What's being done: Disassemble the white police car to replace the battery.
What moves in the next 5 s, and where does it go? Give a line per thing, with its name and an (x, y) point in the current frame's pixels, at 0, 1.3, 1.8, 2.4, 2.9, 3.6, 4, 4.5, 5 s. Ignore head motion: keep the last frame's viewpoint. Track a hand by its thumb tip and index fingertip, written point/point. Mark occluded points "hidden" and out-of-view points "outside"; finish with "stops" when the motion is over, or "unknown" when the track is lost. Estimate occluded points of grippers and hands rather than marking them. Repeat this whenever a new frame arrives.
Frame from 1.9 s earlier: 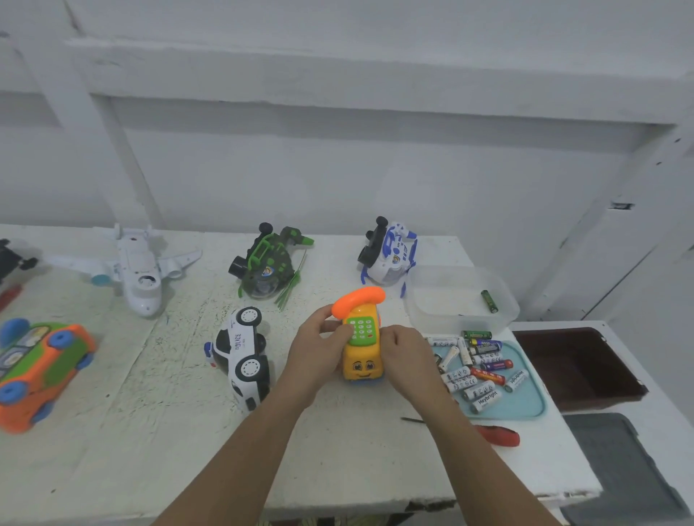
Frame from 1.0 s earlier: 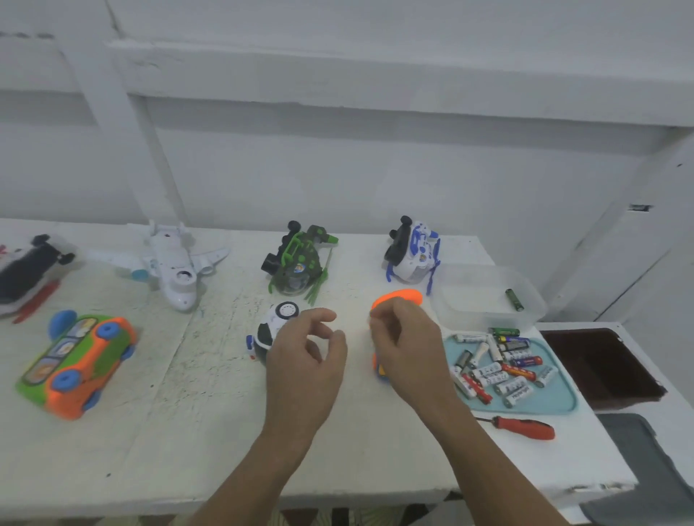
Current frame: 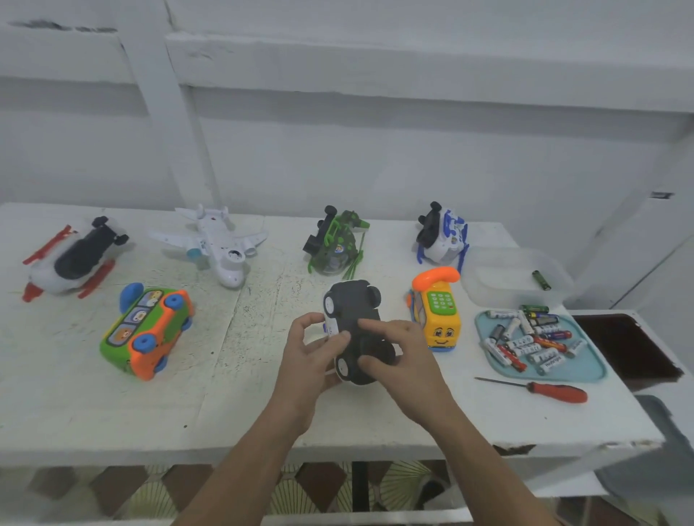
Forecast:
white toy police car: (357, 331) (404, 357) (399, 357) stops
red-handled screwdriver: (539, 388) (521, 341) (468, 340) (460, 337) (443, 337) (433, 337) stops
black battery cover: (354, 307) (389, 335) stops
left hand: (346, 337)/(332, 319) (391, 366)/(363, 321) (387, 365)/(361, 323) (386, 365)/(360, 322) (388, 365)/(366, 323) (389, 365)/(366, 320) (390, 365)/(369, 322) (388, 364)/(365, 321) (387, 364)/(362, 321)
right hand: (362, 358)/(358, 318) (536, 343)/(541, 337) (466, 342)/(475, 345) (457, 337)/(466, 342) (459, 313)/(475, 355) (447, 337)/(455, 332) (449, 321)/(463, 329) (447, 328)/(451, 318) (475, 324)/(444, 302)

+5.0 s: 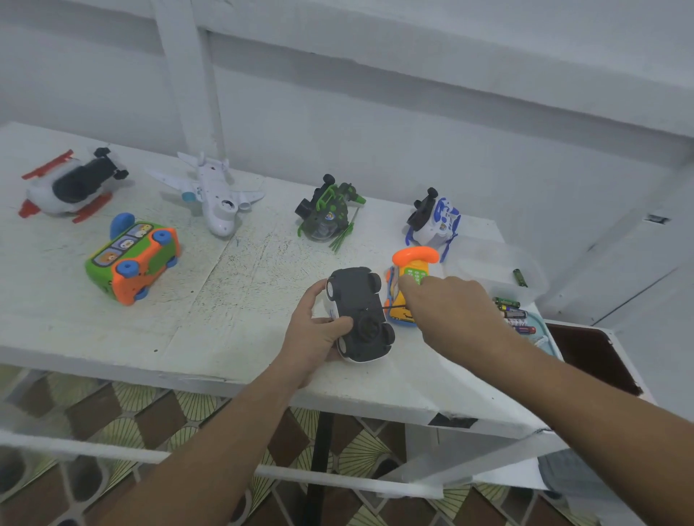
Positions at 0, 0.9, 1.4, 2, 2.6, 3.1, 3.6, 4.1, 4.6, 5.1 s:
white toy police car: (360, 314) (363, 327) (364, 325) (362, 323) (362, 324) (363, 327) (362, 327) (364, 330) (411, 283) (517, 246)
red-handled screwdriver: (397, 307) (400, 330) (396, 331) (392, 337) (393, 336) (379, 279) (458, 320) (466, 328) (569, 240) (613, 237)
black battery cover: (356, 295) (362, 305) (362, 305) (360, 303) (362, 300) (363, 302) (433, 341) (428, 355) stops
green battery: hidden hidden hidden hidden hidden hidden (371, 302) (373, 304) (422, 256) (522, 221)
red battery with white lettering: hidden hidden hidden hidden hidden hidden (361, 300) (363, 303) (411, 252) (513, 219)
red patterned battery: hidden hidden hidden hidden hidden hidden (351, 300) (353, 302) (400, 252) (503, 220)
left hand: (351, 324)/(335, 281) (349, 319)/(345, 286) (349, 320)/(345, 288) (347, 319)/(347, 288) (349, 310)/(350, 286) (351, 314)/(347, 285) (350, 313)/(346, 286) (351, 319)/(347, 288) (397, 273)/(394, 237) (507, 239)/(493, 208)
right hand: (436, 296)/(413, 272) (416, 330)/(412, 336) (412, 335)/(416, 345) (402, 342)/(408, 357) (401, 343)/(403, 350) (373, 300)/(390, 319) (446, 341)/(456, 357) (463, 351)/(455, 334) (577, 242)/(579, 237) (608, 236)/(625, 238)

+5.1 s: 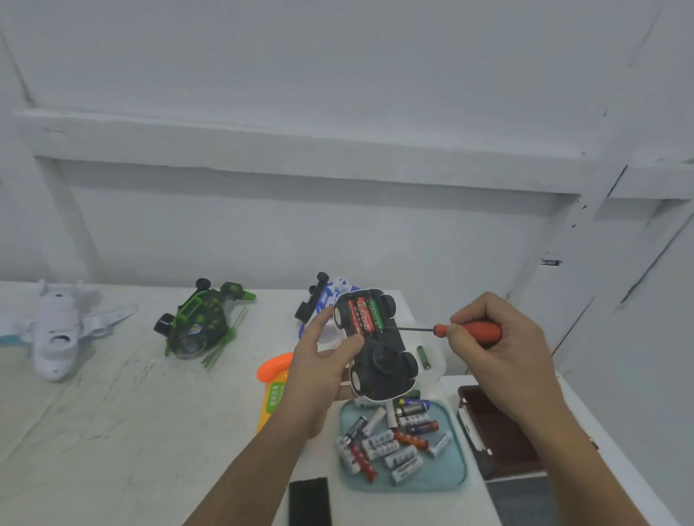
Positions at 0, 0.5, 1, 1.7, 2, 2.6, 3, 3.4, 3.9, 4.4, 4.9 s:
white toy police car: (375, 344) (395, 333) (380, 327) stops
red-handled screwdriver: (447, 331) (454, 310) (437, 353) (435, 274) (430, 267) (427, 266) (441, 275) (426, 263) (424, 259) (450, 273) (424, 281)
green battery: (376, 314) (380, 311) (366, 307) (378, 313) (376, 313) (377, 312) (407, 344) stops
red battery with white lettering: (365, 314) (376, 311) (360, 308) (376, 309) (374, 308) (375, 308) (369, 308) (370, 310) (374, 308) (348, 357) (348, 357)
left hand: (363, 338)/(344, 306) (383, 327)/(359, 302) (375, 321)/(353, 302) (383, 321)/(366, 289) (381, 320)/(364, 286) (382, 319)/(364, 285) (374, 321)/(363, 287) (376, 325)/(360, 294) (376, 324)/(366, 290) (374, 322)/(364, 291) (373, 319)/(353, 294)
right hand: (446, 328)/(455, 333) (448, 311)/(458, 313) (433, 357)/(423, 344) (433, 270)/(439, 271) (431, 263)/(435, 264) (423, 262)/(432, 263) (443, 266)/(447, 268) (428, 259)/(430, 260) (428, 248)/(436, 251) (449, 259)/(459, 260) (426, 275)/(431, 276)

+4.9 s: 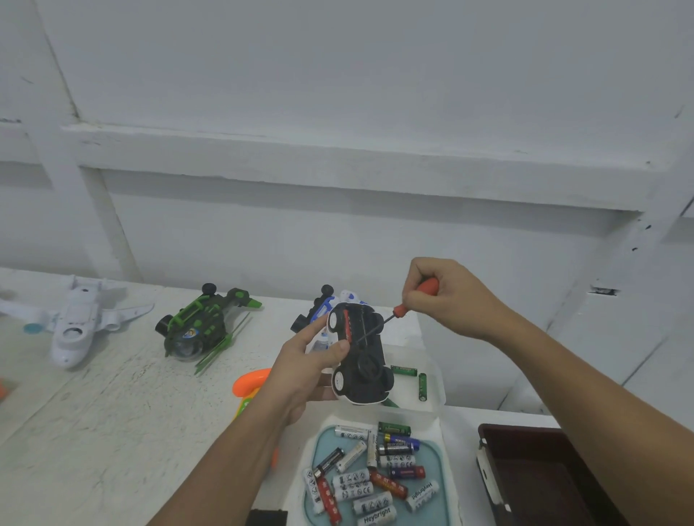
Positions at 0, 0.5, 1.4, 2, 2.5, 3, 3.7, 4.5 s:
white toy police car: (360, 354) (359, 351) (360, 355) (354, 351) (314, 370) (229, 455) outside outside
red-handled screwdriver: (403, 308) (396, 324) (416, 303) (435, 303) (428, 469) outside outside outside
red patterned battery: (347, 325) (344, 324) (370, 332) (413, 394) stops
red battery with white dots: (327, 499) (327, 499) (327, 499) (327, 499) (327, 499) (327, 499) (323, 493) (156, 498)
left hand: (351, 343)/(338, 314) (348, 342)/(338, 318) (358, 349)/(347, 308) (348, 346)/(342, 308) (299, 367)/(287, 337) (203, 459)/(198, 406) outside/(135, 483) outside/(148, 477)
right hand: (410, 301)/(413, 303) (398, 318)/(406, 322) (422, 295)/(428, 300) (440, 289)/(446, 295) (449, 469)/(463, 471) outside (328, 505)/(328, 511) (140, 522)/(124, 517)

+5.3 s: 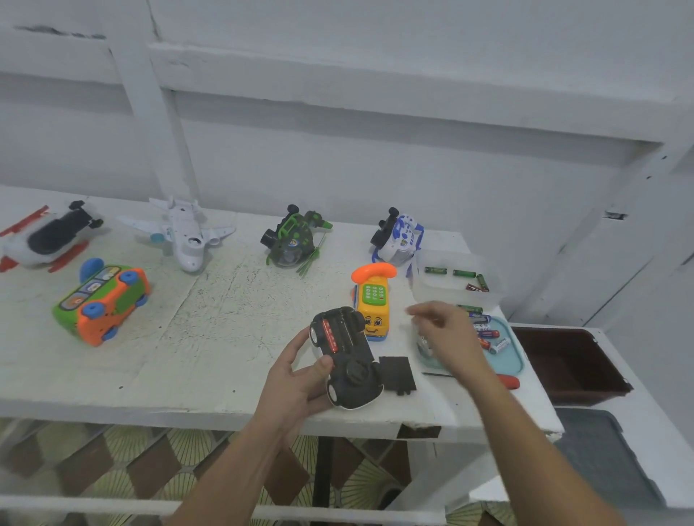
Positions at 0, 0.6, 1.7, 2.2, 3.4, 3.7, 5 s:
red and orange battery: (483, 343) (467, 339) (336, 333) stops
purple and red battery: (488, 334) (488, 334) (488, 334) (488, 334) (373, 322) (349, 328) (344, 328)
right hand: (422, 320)/(406, 312) (476, 354)/(449, 337) (340, 330)/(329, 314) (372, 323)/(353, 307) (384, 324)/(389, 328) (354, 336)/(356, 335) (374, 328)/(361, 314)

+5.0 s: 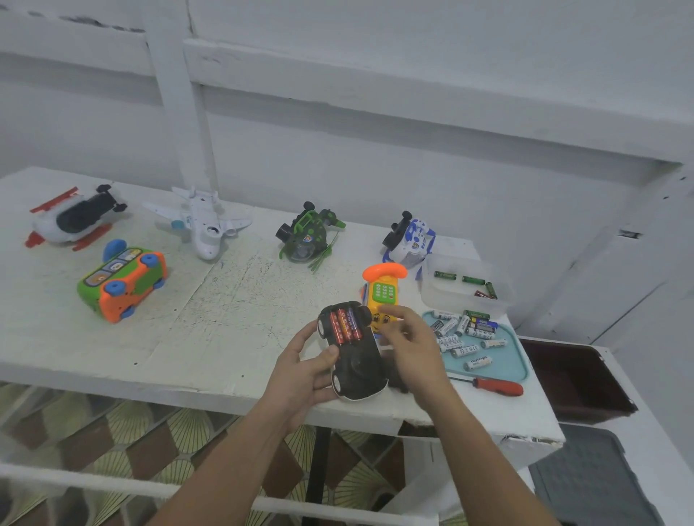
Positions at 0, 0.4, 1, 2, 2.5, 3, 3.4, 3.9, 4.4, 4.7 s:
red-handled screwdriver: (481, 383) (481, 383) (481, 383) (481, 383) (481, 383) (481, 383) (481, 383) (483, 384) (493, 385) (451, 339)
black battery cover: (394, 372) (399, 372) (358, 327) (348, 325) stops
right hand: (383, 325)/(372, 310) (399, 373)/(412, 365) (365, 329)/(369, 314) (359, 326)/(359, 315) (356, 320)/(359, 311) (351, 324)/(355, 310) (354, 328)/(358, 321) (487, 382)/(488, 371) (498, 392)/(503, 391) (458, 337)/(459, 334)

